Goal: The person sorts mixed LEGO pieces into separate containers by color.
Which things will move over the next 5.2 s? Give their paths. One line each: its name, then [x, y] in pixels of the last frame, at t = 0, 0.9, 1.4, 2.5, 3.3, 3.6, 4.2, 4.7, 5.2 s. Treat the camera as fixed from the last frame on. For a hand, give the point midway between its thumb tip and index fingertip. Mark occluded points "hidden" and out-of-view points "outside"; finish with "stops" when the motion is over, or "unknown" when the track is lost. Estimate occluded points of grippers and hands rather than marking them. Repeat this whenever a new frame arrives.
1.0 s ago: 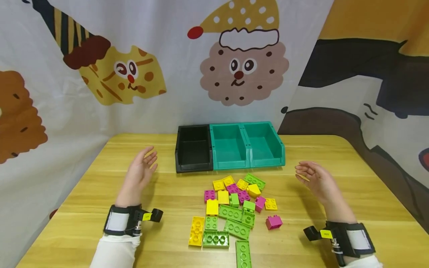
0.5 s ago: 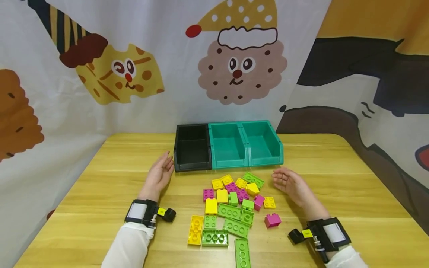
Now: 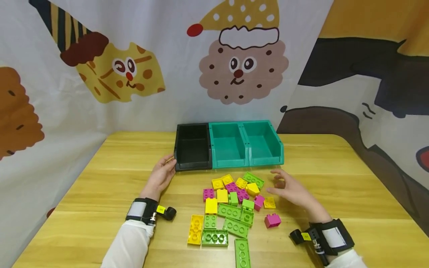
small flat yellow brick: [269, 203] [268, 202] [268, 202] [267, 152] [255, 152] [254, 154] stops
right hand: [271, 181] [267, 207] [268, 206] [269, 154] [259, 154] [260, 156] [259, 151] [264, 148] [266, 176]

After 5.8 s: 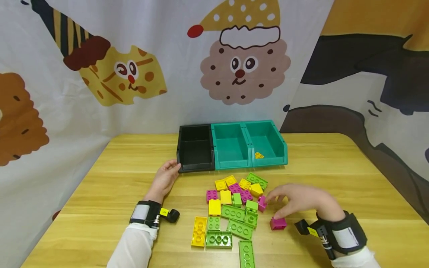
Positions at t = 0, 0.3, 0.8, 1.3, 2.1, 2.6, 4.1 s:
pink brick: [278, 223] [278, 223] [275, 222] [272, 224] [272, 221] [266, 209] [249, 169]
right hand: [271, 211] [274, 226] [277, 235] [279, 232] [278, 227] [266, 216] [246, 173]

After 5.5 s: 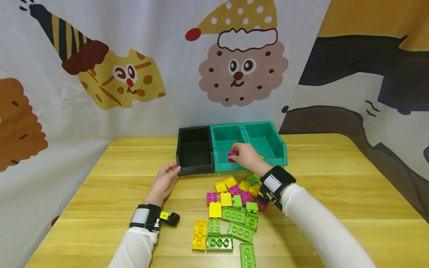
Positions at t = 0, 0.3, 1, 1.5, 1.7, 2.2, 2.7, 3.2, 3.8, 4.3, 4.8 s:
right hand: [232, 155] [234, 157] [230, 156] [229, 153] [233, 151] [249, 163] [261, 170] [265, 176] [253, 193] stops

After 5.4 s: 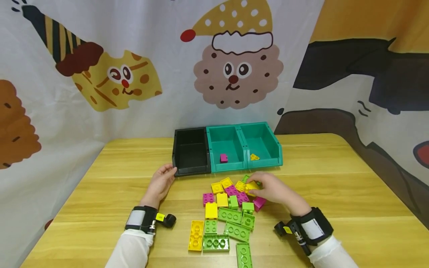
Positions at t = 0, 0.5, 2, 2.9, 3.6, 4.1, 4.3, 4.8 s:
tall yellow brick: [251, 188] [250, 186] [263, 151] [260, 151] [260, 154] stops
right hand: [250, 189] [250, 186] [269, 148] [263, 149] [261, 152] [262, 149] [261, 157] [266, 170]

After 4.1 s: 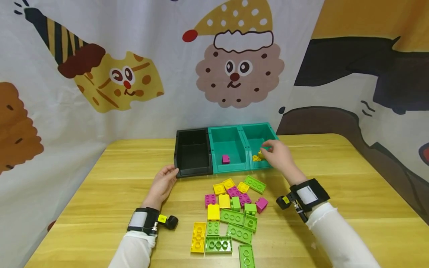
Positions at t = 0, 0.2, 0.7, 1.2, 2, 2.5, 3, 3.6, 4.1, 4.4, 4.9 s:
pink brick: [261, 205] [261, 205] [261, 205] [261, 205] [261, 205] [261, 203] [261, 203] [261, 201] [261, 195] [261, 185] [248, 165]
right hand: [264, 148] [263, 156] [269, 168] [269, 175] [259, 203] [257, 211] [257, 210] [258, 209] [260, 202] [258, 192] [245, 169]

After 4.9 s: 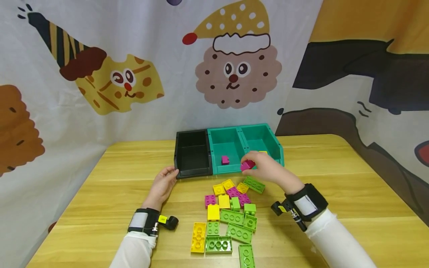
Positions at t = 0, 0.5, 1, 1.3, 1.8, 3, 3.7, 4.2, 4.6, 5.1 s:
pink brick: [247, 166] [235, 157] [230, 160] [230, 161] hidden [233, 161] stops
right hand: [244, 170] [232, 159] [230, 160] [231, 159] [229, 157] [240, 155] [256, 165] [258, 176] [257, 180] [257, 181]

